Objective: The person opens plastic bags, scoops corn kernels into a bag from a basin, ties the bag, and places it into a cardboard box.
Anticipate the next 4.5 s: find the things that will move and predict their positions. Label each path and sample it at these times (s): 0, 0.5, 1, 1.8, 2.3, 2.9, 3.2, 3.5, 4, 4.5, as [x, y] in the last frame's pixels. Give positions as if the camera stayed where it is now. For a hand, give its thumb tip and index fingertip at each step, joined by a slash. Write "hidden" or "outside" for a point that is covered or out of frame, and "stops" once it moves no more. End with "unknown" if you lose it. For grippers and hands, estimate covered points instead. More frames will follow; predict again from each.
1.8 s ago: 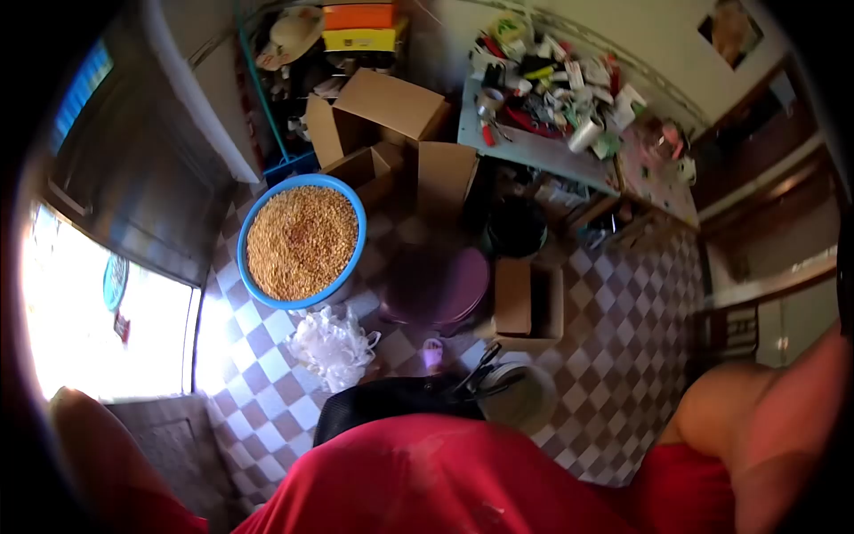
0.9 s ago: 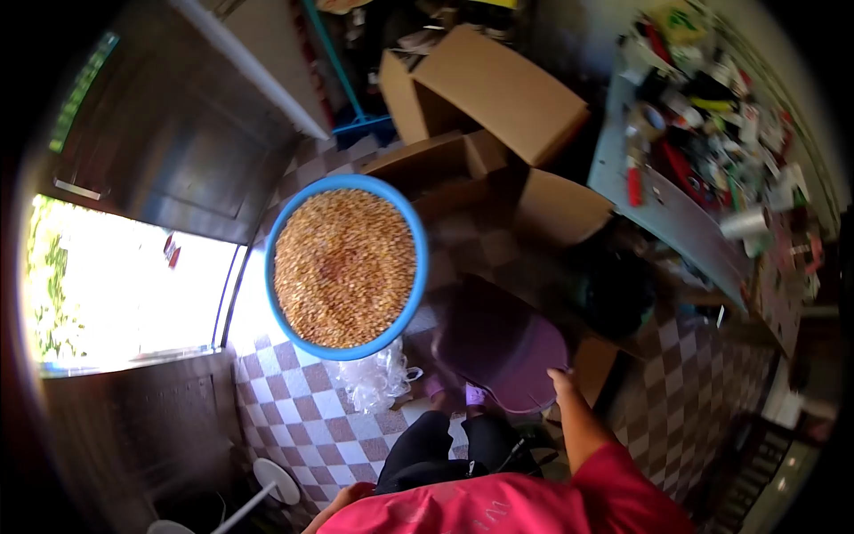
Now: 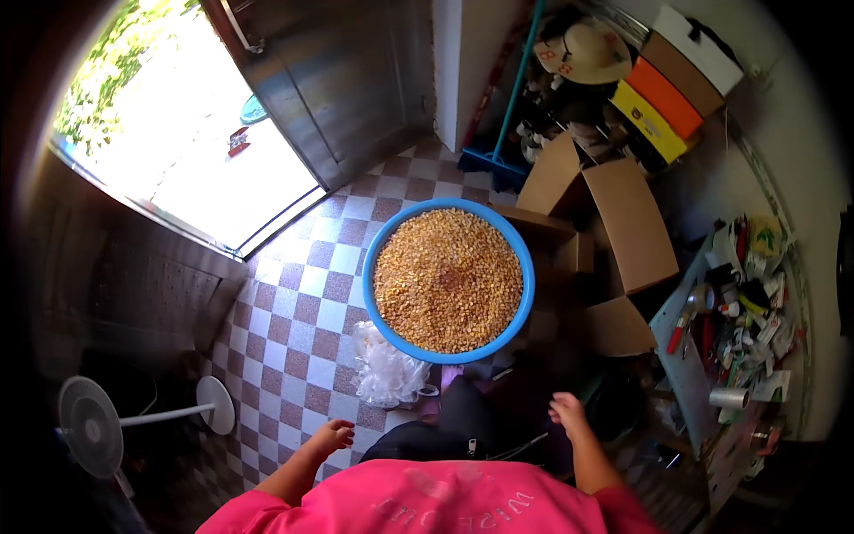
pile of clear plastic bags on a small carton: [390, 368] [390, 368] [390, 368] [380, 366] [386, 368] [389, 397] stops
single clear plastic bag: hidden hidden hidden [398, 289] [398, 289] [398, 289] [398, 289] [398, 286] [386, 334] [377, 384]
left hand: [350, 431]/[353, 428] [376, 412]/[377, 407] [402, 405]/[404, 401] [401, 358]/[399, 351] [420, 391]/[416, 387] [394, 376]/[389, 374] [401, 315]/[396, 305] [404, 308]/[400, 304] [381, 337]/[378, 336] [374, 397]/[372, 395]
right hand: [552, 405]/[553, 397] [482, 358]/[471, 364] [515, 340]/[507, 349] [503, 369]/[492, 362] [475, 375]/[457, 371] [462, 344]/[449, 342] [474, 331]/[465, 328] [476, 321]/[468, 318] [477, 330]/[465, 329] [473, 354]/[463, 353]

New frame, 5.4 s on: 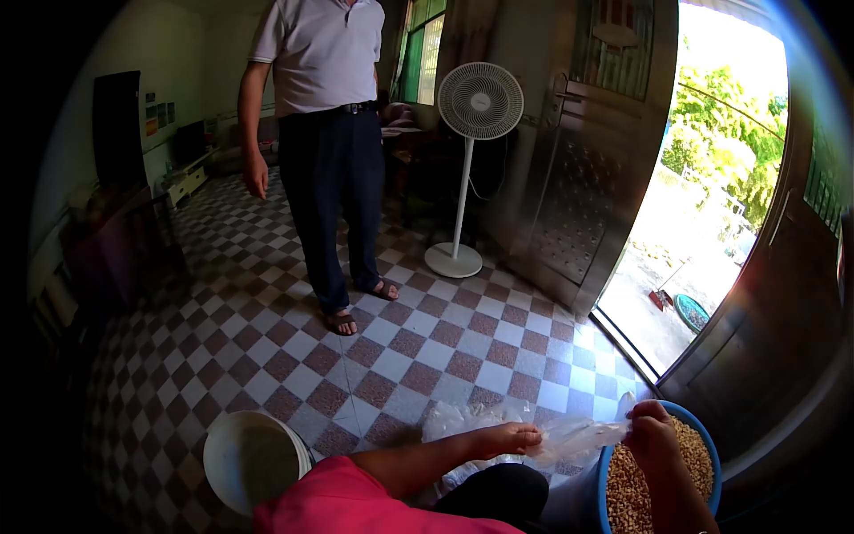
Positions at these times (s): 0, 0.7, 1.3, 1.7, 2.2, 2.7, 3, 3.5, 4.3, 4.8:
single clear plastic bag: [580, 435] [622, 458] [716, 411] [696, 442] [683, 458] [707, 436] [708, 440] [708, 445] [700, 456] [698, 461]
left hand: [541, 437]/[543, 442] [609, 442]/[608, 447] [704, 378]/[703, 374] [683, 417]/[673, 416] [665, 420]/[667, 429] [695, 408]/[697, 416] [700, 413]/[703, 419] [697, 426]/[699, 432] [686, 434]/[691, 437] [678, 443]/[685, 446]
right hand: [636, 420]/[639, 410] [678, 450]/[684, 390] [760, 423]/[774, 379] [726, 466]/[735, 435] [717, 485]/[728, 454] [727, 467]/[735, 449] [673, 468]/[681, 460] [705, 467]/[697, 475] [693, 481]/[692, 482] [666, 502]/[667, 508]

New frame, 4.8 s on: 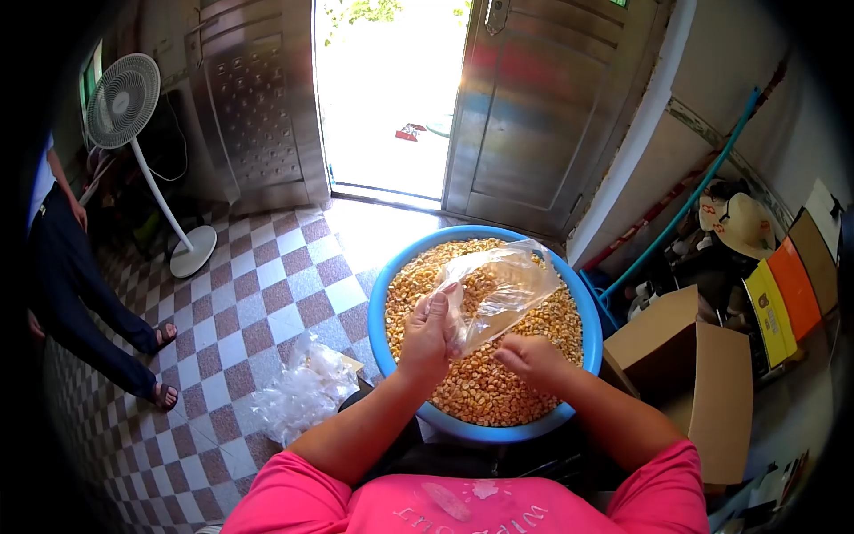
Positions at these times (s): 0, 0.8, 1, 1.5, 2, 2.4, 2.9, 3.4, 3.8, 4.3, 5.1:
single clear plastic bag: [498, 291] [492, 300] [494, 302] [478, 301] [491, 306] [485, 303] [484, 303] [480, 303] [469, 307] [479, 310] [474, 304]
left hand: [440, 295]/[459, 289] [448, 309]/[464, 299] [443, 311]/[460, 301] [450, 319]/[466, 311] [444, 314]/[460, 303] [445, 318]/[459, 307] [441, 312]/[457, 299] [431, 309]/[449, 298] [440, 317]/[458, 304] [440, 314]/[459, 310] [446, 308]/[463, 305]
right hand: [497, 356]/[508, 358] [488, 371]/[498, 366] [490, 378]/[500, 371] [476, 273]/[468, 271] [504, 368]/[517, 363] [497, 328]/[503, 338] [490, 355]/[498, 351] [490, 344]/[497, 345] [475, 276]/[471, 276] [493, 380]/[502, 371] [482, 279]/[477, 278]

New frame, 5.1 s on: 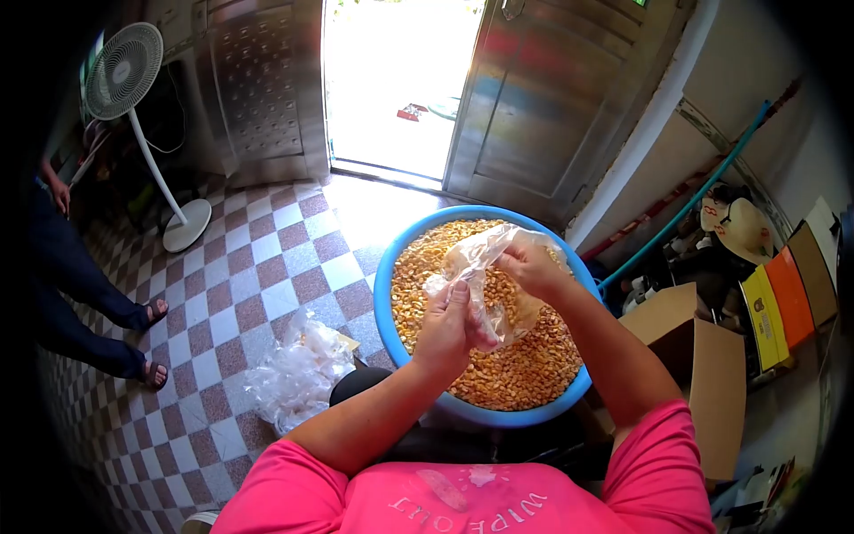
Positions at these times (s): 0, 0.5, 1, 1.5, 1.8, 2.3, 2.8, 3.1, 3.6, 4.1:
right hand: [495, 259]/[489, 258] [508, 373]/[521, 365] [505, 294]/[506, 305] [516, 307]/[518, 306] [501, 376]/[512, 367] [498, 284]/[497, 294] [509, 299]/[504, 301] [499, 370]/[510, 362] [498, 341]/[512, 342] [486, 258]/[490, 255]

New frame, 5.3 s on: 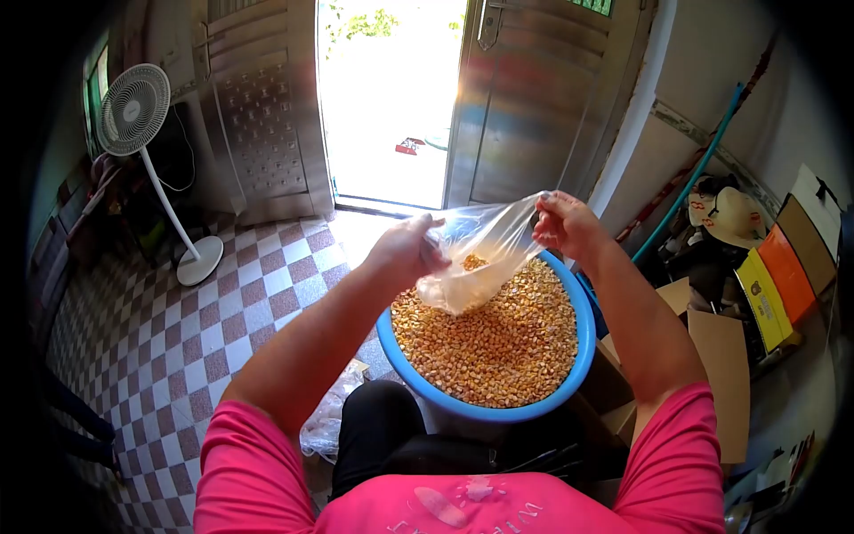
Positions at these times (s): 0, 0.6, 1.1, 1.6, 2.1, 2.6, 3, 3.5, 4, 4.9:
single clear plastic bag: [476, 259] [476, 245] [470, 251] [505, 270] [501, 285] [487, 288] [498, 285] [496, 297] [500, 290] [482, 301]
left hand: [425, 215]/[442, 223] [418, 178]/[427, 189] [408, 196]/[420, 213] [454, 234]/[476, 245] [448, 289]/[467, 284] [440, 295]/[460, 285] [431, 288]/[450, 277] [426, 290]/[445, 280] [434, 299]/[451, 286] [441, 321]/[461, 307]
right hand: [543, 196]/[540, 205] [545, 166]/[533, 157] [535, 186]/[529, 165] [483, 363]/[494, 355] [485, 372]/[496, 367] [476, 272]/[473, 280] [477, 318]/[475, 311] [473, 381]/[486, 373] [467, 307]/[480, 302] [483, 331]/[480, 328]

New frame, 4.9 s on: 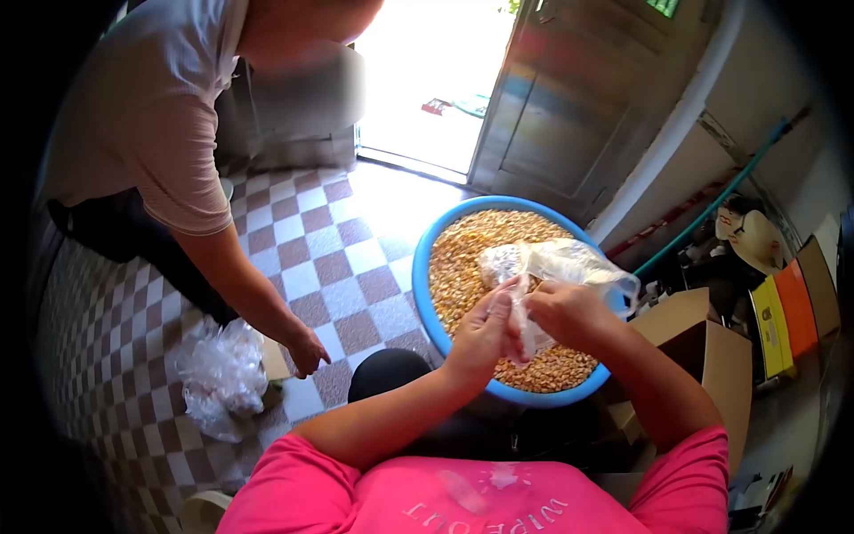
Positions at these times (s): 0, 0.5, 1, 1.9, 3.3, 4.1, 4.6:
single clear plastic bag: [547, 280] [560, 288] [571, 253] [552, 293] [543, 292] stops
left hand: [504, 297]/[521, 283] [503, 280]/[518, 274] [532, 213]/[513, 223] [587, 263]/[591, 263] [572, 246]/[573, 257] [567, 240]/[564, 244] [554, 251]/[552, 249]
right hand: [539, 312]/[535, 307] [617, 284]/[618, 270] [670, 220]/[666, 224] [587, 232]/[586, 227] [578, 237]/[574, 242] [563, 262]/[570, 245] [561, 255]/[568, 259]

